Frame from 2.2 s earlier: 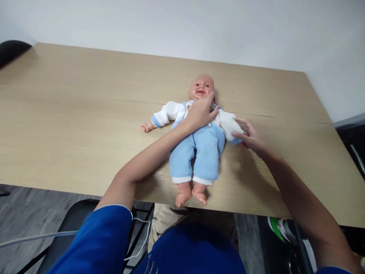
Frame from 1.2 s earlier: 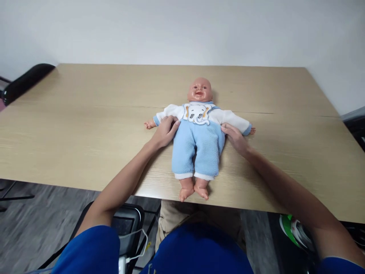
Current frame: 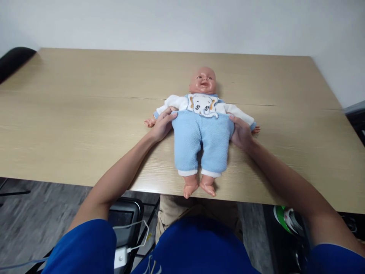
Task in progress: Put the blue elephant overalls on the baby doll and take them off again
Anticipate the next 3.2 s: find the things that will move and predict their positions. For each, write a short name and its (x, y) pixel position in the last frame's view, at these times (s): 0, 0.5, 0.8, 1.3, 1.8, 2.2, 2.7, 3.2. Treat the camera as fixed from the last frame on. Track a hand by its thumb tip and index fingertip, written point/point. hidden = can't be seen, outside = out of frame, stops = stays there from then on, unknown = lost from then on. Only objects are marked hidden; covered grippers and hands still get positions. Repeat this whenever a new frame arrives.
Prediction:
baby doll in white clothes: (202, 124) (201, 124) (201, 124) (203, 125) (203, 125) (202, 125) (202, 125) (192, 116)
blue elephant overalls: (202, 133) (201, 132) (201, 133) (203, 133) (203, 134) (202, 135) (202, 137) (192, 132)
left hand: (178, 112)/(170, 115) (183, 121)/(173, 114) (179, 115)/(174, 120) (183, 114)/(178, 118) (181, 111)/(177, 112) (231, 115)/(231, 102) (231, 107)/(228, 97) (190, 75)/(198, 73)
right hand: (225, 114)/(226, 117) (219, 124)/(225, 120) (220, 122)/(224, 124) (225, 116)/(228, 121) (231, 126)/(236, 121) (243, 125)/(245, 111) (228, 127)/(232, 116) (204, 106)/(205, 113)

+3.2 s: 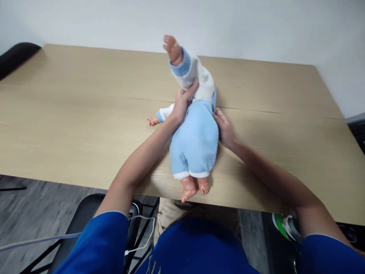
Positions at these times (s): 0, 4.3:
left hand: (198, 80)/(205, 77) (211, 82)/(216, 83)
right hand: (209, 111)/(210, 117) (233, 139)/(241, 140)

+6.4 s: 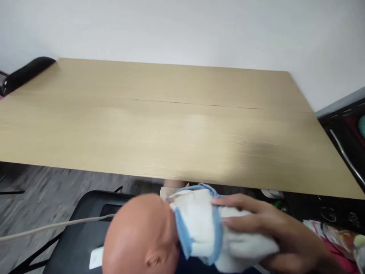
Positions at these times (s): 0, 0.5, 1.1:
baby doll in white clothes: (211, 236) (183, 225) (193, 222)
blue elephant overalls: (204, 190) (215, 211) (212, 208)
right hand: (254, 258)/(222, 222) (188, 254)/(179, 236) (205, 237)/(212, 245)

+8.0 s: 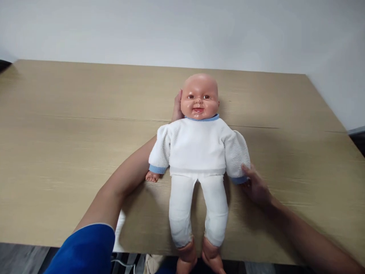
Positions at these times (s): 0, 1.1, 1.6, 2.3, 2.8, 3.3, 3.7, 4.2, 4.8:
baby doll in white clothes: (198, 167) (193, 150) (193, 149) (193, 152) (196, 161) (196, 167) stops
blue elephant overalls: hidden hidden hidden hidden hidden (229, 267) (224, 233) outside outside
right hand: (237, 161)/(231, 164) (227, 168)/(231, 152) (226, 169)/(230, 154) (226, 168)/(230, 154) (225, 161)/(234, 139) outside (243, 220)/(239, 218) (231, 272)/(230, 241) outside

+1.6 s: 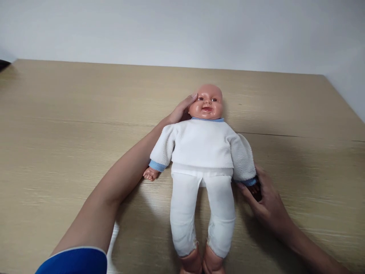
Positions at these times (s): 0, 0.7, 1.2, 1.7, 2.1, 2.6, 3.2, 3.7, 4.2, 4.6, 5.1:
baby doll in white clothes: (203, 167) (203, 170) (207, 182) (207, 192) stops
blue elephant overalls: hidden hidden hidden outside (233, 254) outside outside (238, 208) (230, 196) (247, 183) (249, 212)
left hand: (198, 89)/(211, 97) (199, 89)/(210, 95) (220, 90)/(210, 70) unknown
right hand: (238, 183)/(242, 166) (238, 183)/(242, 165) (236, 174)/(247, 149) outside (254, 240)/(248, 235) outside/(242, 267) unknown

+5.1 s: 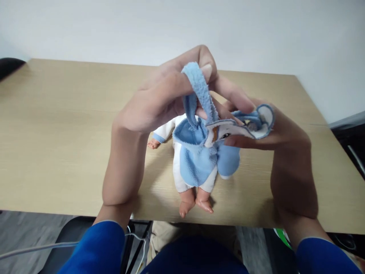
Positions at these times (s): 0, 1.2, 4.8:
blue elephant overalls: (212, 141) (221, 132) (221, 118)
left hand: (213, 69)/(212, 90) (224, 104)/(235, 98) unknown
right hand: (213, 141)/(217, 104) (277, 76)/(266, 60) (218, 171)/(215, 137)

